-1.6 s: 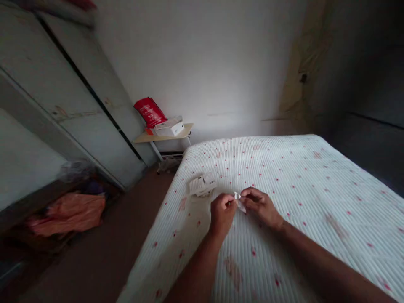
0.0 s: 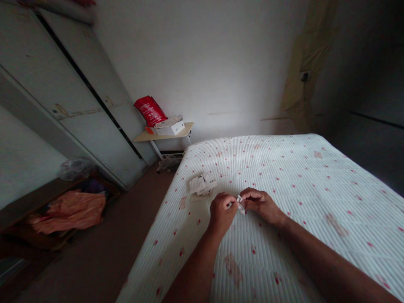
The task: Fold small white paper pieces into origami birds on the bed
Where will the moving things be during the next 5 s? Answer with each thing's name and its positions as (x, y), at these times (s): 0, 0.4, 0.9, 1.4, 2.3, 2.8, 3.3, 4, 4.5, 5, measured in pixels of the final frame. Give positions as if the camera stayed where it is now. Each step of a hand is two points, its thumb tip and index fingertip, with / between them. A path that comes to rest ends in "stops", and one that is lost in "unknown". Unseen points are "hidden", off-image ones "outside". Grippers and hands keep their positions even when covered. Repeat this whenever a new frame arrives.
small white folded paper: (241, 204) (240, 213) (238, 207) (237, 206) (237, 206) (238, 206) (239, 206) (238, 207) (240, 205) (242, 204)
left hand: (235, 204)/(237, 206) (236, 213)/(238, 216) (235, 211)/(237, 214) (234, 210)/(235, 214) (233, 212)/(236, 214) (235, 212)/(237, 214) (235, 211)/(237, 212) (235, 212)/(237, 213) (234, 208)/(235, 205) (238, 209)/(238, 207)
right hand: (243, 202)/(241, 203) (243, 213)/(241, 216) (241, 211)/(239, 212) (245, 215)/(241, 215) (244, 211)/(241, 214) (242, 210)/(242, 209) (241, 210)/(244, 212) (241, 210)/(242, 212) (245, 206)/(239, 206) (242, 208)/(239, 210)

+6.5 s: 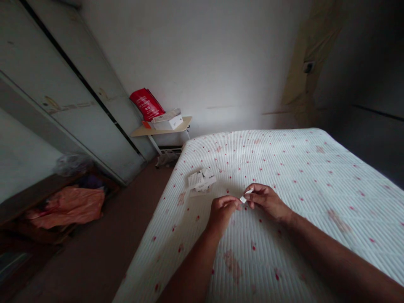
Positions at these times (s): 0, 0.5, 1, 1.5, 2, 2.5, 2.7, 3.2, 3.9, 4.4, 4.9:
left hand: (237, 202)/(241, 205) (238, 205)/(239, 210) (237, 208)/(240, 214) (242, 220)/(246, 214) (243, 212)/(244, 213) (243, 206)/(244, 210) (243, 208)/(245, 212) (243, 210)/(246, 209) (242, 213)/(247, 209) (240, 206)/(246, 206) (239, 203)/(240, 203)
right hand: (246, 196)/(247, 197) (244, 204)/(244, 203) (244, 203)/(247, 207) (245, 204)/(248, 205) (254, 192)/(254, 191) (251, 199)/(250, 199) (249, 199)/(250, 199) (254, 197)/(254, 198) (252, 198)/(253, 198) (252, 201)/(250, 198) (253, 202)/(248, 199)

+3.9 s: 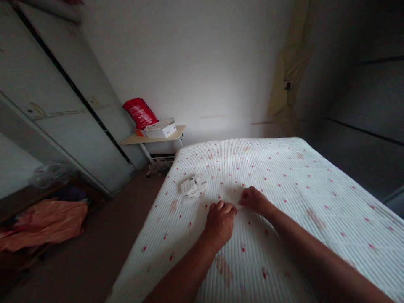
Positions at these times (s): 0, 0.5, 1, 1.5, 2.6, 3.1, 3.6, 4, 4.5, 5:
small white folded paper: (239, 208) (237, 206) (235, 206) (235, 206) (234, 209) (235, 210) (237, 207) (236, 207) (233, 209) (231, 212)
left hand: (233, 217)/(237, 213) (231, 210)/(236, 210) (229, 208)/(230, 207) (230, 216)/(233, 220) (232, 218)/(237, 217) (233, 219)/(237, 217) (228, 211)/(233, 209) (229, 213)/(232, 204) (228, 213)/(230, 210) (230, 218)/(230, 213)
right hand: (242, 203)/(243, 202) (242, 205)/(240, 202) (242, 206)/(238, 203) (246, 205)/(242, 207) (238, 205)/(240, 203) (239, 206)/(240, 202) (249, 209)/(240, 205) (247, 209)/(241, 204) (239, 208)/(234, 209) (237, 211)/(232, 210)

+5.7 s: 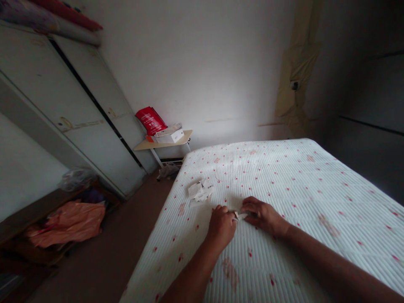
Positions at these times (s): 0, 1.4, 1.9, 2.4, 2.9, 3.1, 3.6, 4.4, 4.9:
right hand: (249, 218)/(240, 213) (245, 218)/(242, 221) (245, 217)/(243, 220) (246, 217)/(243, 218) (244, 215)/(243, 215) (244, 215)/(243, 215) (246, 210)/(245, 212) stops

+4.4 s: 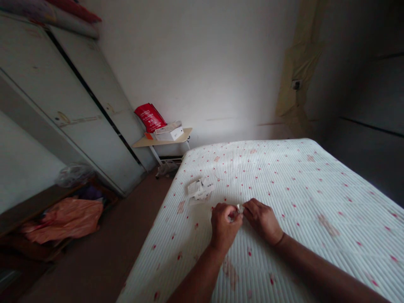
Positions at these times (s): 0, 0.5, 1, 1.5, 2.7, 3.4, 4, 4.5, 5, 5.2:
small white folded paper: (239, 210) (239, 208) (239, 208) (240, 209) (240, 210) (240, 215) (232, 206) stops
left hand: (237, 215)/(236, 219) (235, 213)/(235, 218) (235, 213)/(234, 218) (236, 214)/(236, 219) (234, 213)/(235, 208) (238, 216)/(239, 214) (232, 207)/(231, 208) stops
right hand: (247, 208)/(245, 211) (245, 208)/(241, 206) (246, 207)/(244, 206) (245, 207)/(243, 211) (247, 205)/(246, 208) (244, 210)/(240, 213) (237, 217)/(236, 217) stops

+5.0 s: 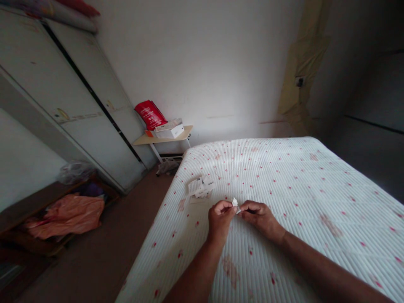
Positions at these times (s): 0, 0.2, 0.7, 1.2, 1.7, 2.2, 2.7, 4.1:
small white folded paper: (235, 205) (235, 205) (232, 206) (236, 217) (237, 217) (236, 218) (236, 217) (239, 213)
left hand: (236, 208)/(235, 210) (235, 207)/(233, 209) (232, 211)/(231, 210) (235, 218)/(234, 218) (236, 219)/(236, 218) (235, 219)/(236, 218) (235, 219)/(235, 219) (238, 217)/(237, 208)
right hand: (241, 213)/(239, 214) (240, 213)/(239, 215) (246, 209)/(244, 204) (243, 213)/(236, 210) (243, 211)/(239, 214) (243, 211)/(239, 214) (243, 211)/(238, 211) (243, 211)/(244, 215)

